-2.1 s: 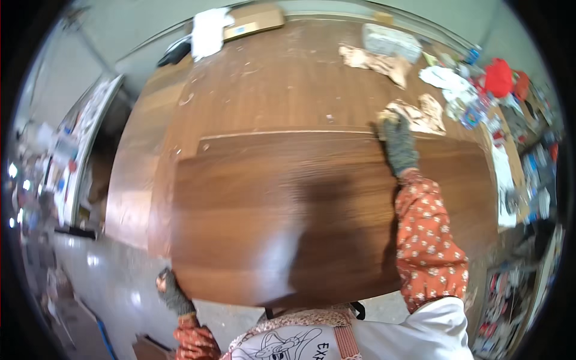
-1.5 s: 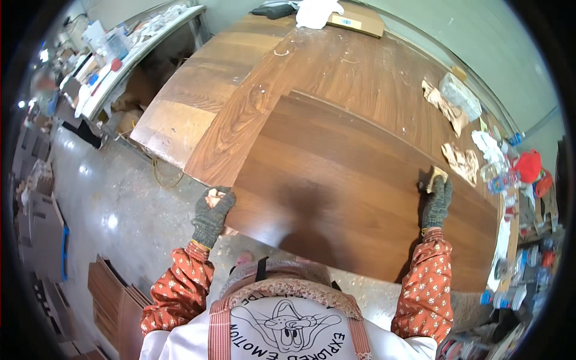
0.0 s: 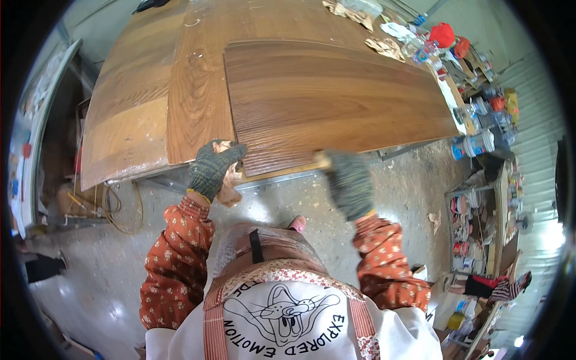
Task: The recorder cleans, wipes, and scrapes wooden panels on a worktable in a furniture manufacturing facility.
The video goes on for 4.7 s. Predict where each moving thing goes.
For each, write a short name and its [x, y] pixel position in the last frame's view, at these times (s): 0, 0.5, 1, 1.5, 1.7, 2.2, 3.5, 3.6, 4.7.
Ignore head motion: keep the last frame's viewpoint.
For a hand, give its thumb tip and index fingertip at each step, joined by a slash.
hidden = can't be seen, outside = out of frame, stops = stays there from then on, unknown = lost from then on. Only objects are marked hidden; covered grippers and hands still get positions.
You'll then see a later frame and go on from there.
brown wooden panel: [337, 101] [326, 108] [340, 98] stops
stained peach rag: [229, 180] [226, 181] [286, 88] [295, 109] [296, 109] [281, 115] [454, 129] [457, 129] [397, 146]
small yellowish sanding pad: [321, 159] [299, 165] [369, 143] [433, 131] [388, 141] [447, 134] [464, 136] [464, 135] [464, 94]
left hand: [241, 162]/[238, 153] [233, 159]/[228, 152] [301, 100]/[291, 92] [320, 110]/[317, 99] [316, 110]/[313, 98] [296, 107]/[290, 98] [449, 132]/[451, 123] [453, 133]/[456, 123] [411, 145]/[414, 133]
right hand: [326, 170]/[320, 154] [305, 171]/[305, 154] [371, 150]/[370, 140] [432, 135]/[435, 132] [393, 144]/[391, 138] [445, 138]/[447, 130] [463, 139]/[465, 133] [463, 137]/[464, 132] [454, 118]/[455, 105]

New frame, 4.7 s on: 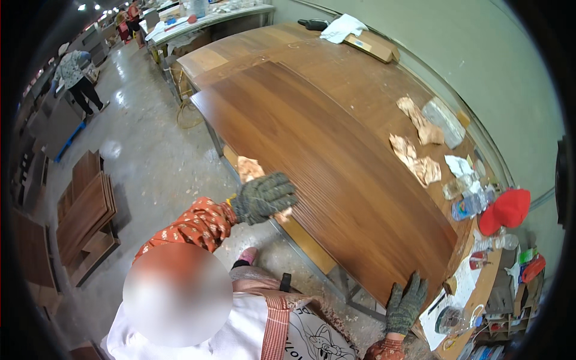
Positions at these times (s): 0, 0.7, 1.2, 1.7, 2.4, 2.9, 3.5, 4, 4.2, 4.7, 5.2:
stained peach rag: [254, 174] [173, 73] [379, 219] [481, 243] hidden hidden [477, 270] [513, 209] [496, 191] [478, 188] [378, 255]
plastic bottle with blue label: [472, 204] [472, 204] [472, 204] [472, 204] hidden hidden [516, 243] [488, 205] [477, 204] [472, 194] [472, 194]
left hand: [282, 212]/[294, 200] [189, 73]/[187, 72] [360, 207]/[384, 181] [345, 188]/[350, 171] [350, 184]/[346, 173] [355, 181]/[353, 176] [341, 178]/[345, 167] [341, 178]/[344, 165] [343, 176]/[344, 164] [342, 183]/[344, 169] [216, 99]/[211, 92]
right hand: [399, 287]/[419, 275] [399, 286]/[415, 285] [383, 220]/[391, 205] [489, 244]/[492, 239] [242, 103]/[239, 99] [291, 121]/[290, 115] [486, 270]/[489, 269] [509, 209]/[516, 204] [494, 193]/[502, 188] [491, 187]/[496, 181] [368, 260]/[383, 252]

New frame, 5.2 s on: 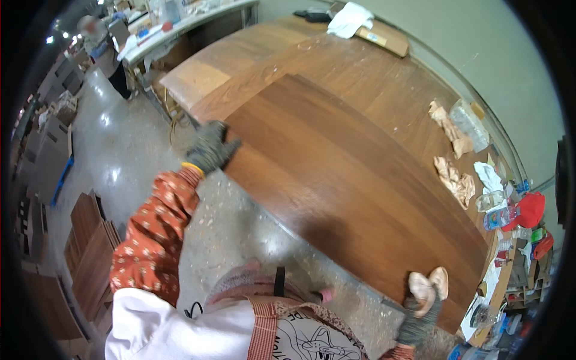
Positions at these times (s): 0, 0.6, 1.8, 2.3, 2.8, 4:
brown wooden panel: [356, 198] [342, 194] [387, 228] stops
stained peach rag: [428, 286] [214, 133] [159, 184] [188, 138] [183, 127] [423, 281]
left hand: [240, 144]/[230, 132] [215, 148]/[214, 138] [168, 198]/[169, 185] [216, 154]/[215, 151] [199, 123]/[199, 121] [309, 234]/[348, 222]
right hand: [421, 292]/[431, 283] [206, 163]/[206, 149] [177, 190]/[175, 167] [270, 210]/[289, 171] [278, 202]/[300, 174] [397, 275]/[408, 266]

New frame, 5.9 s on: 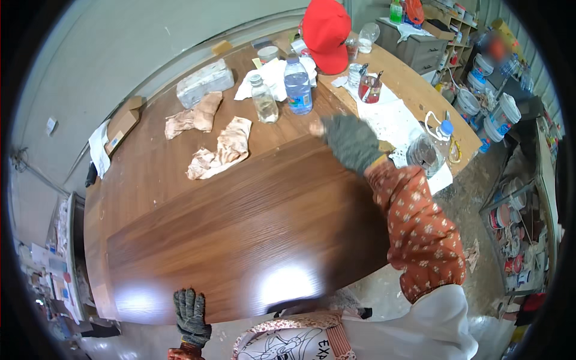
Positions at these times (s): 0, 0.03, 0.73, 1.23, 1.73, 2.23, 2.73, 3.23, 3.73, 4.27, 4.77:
stained peach rag: [318, 129] [320, 116] [335, 113] [335, 114] [335, 114] [335, 114] [335, 114] [312, 144] [377, 253] [277, 146] [131, 224]
small yellowish sanding pad: [385, 146] [384, 145] [355, 134] [334, 127] [398, 249] [356, 125] [372, 128] [386, 132] [386, 132] [386, 132] hidden
left hand: [202, 316]/[202, 295] [202, 317]/[201, 296] [197, 310]/[190, 293] [201, 313]/[191, 294] [199, 313]/[190, 294] [207, 316]/[197, 295] [207, 315]/[197, 295] [207, 311]/[197, 290] [205, 312]/[197, 295] [172, 315]/[159, 302] [178, 313]/[167, 300]
right hand: [324, 137]/[326, 124] [323, 128]/[325, 113] [362, 140]/[355, 119] [330, 129]/[334, 114] [397, 261]/[397, 241] [357, 130]/[356, 116] [344, 121]/[346, 99] [331, 137]/[329, 124] [400, 257]/[397, 233] [299, 148]/[296, 137] [150, 220]/[147, 212]

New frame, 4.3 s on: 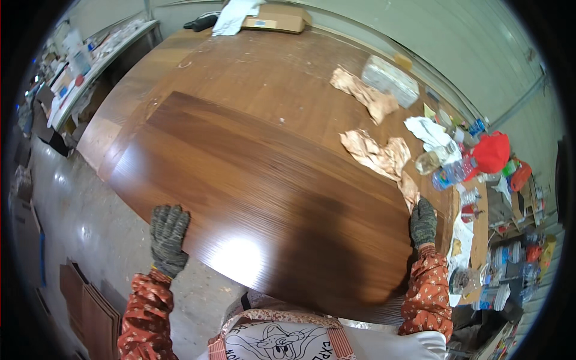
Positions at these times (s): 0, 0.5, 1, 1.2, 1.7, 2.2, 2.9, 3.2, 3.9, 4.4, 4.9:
brown wooden panel: [265, 202] [265, 202] [265, 202] [265, 202] [268, 176] [276, 186] [280, 110] [281, 105] [270, 116] [280, 110] [260, 76]
brown wooden panel: hidden hidden hidden hidden hidden [286, 155] [286, 155] [261, 246] [267, 247] [288, 246] hidden
stained peach rag: [409, 192] [233, 111] [167, 101] [117, 164] [228, 96] [228, 96] hidden hidden hidden hidden hidden
left hand: [184, 237]/[186, 215] [196, 241]/[199, 221] [210, 236]/[206, 222] [196, 243]/[196, 228] [198, 236]/[202, 213] [204, 259]/[204, 239] [56, 151]/[52, 138] [136, 213]/[140, 205] [133, 184]/[136, 185] [268, 239]/[272, 229] [198, 200]/[209, 189]
right hand: [417, 207]/[421, 198] [250, 126]/[252, 116] [186, 107]/[189, 104] [110, 173]/[121, 170] [304, 188]/[318, 158] [332, 303]/[339, 282] [471, 168]/[489, 146] [472, 132]/[480, 119] [486, 140]/[492, 126] [510, 162]/[516, 150] outside

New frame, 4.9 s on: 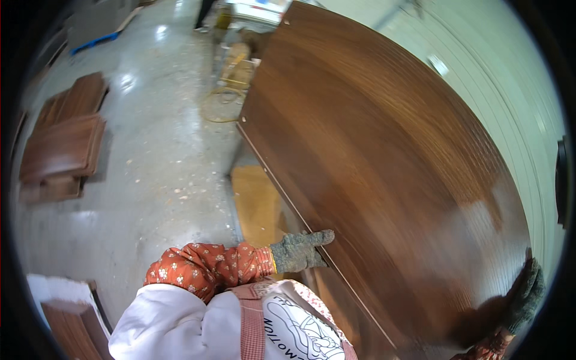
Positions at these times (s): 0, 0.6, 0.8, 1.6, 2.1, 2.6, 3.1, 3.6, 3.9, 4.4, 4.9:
brown wooden panel: [396, 189] [291, 142] [241, 137] [169, 179] [188, 170] [190, 176] [182, 190] [179, 192] [181, 192] [169, 205] [169, 206]
left hand: [325, 233]/[334, 234] [237, 178]/[250, 177] [213, 188]/[214, 191] [180, 211]/[173, 203] [209, 192]/[203, 187] [225, 190]/[219, 185] [213, 184]/[206, 176] [240, 230]/[245, 234] [242, 220]/[248, 225] [225, 200]/[226, 201] [217, 186]/[219, 190]
right hand: [526, 274]/[533, 260] [394, 113]/[396, 119] [306, 84]/[309, 84] [161, 160]/[163, 148] [172, 161]/[170, 155] [168, 183]/[165, 175] [157, 197]/[152, 196] [172, 159]/[168, 152] [174, 166]/[170, 164] [158, 185]/[150, 176] [156, 186]/[146, 181]

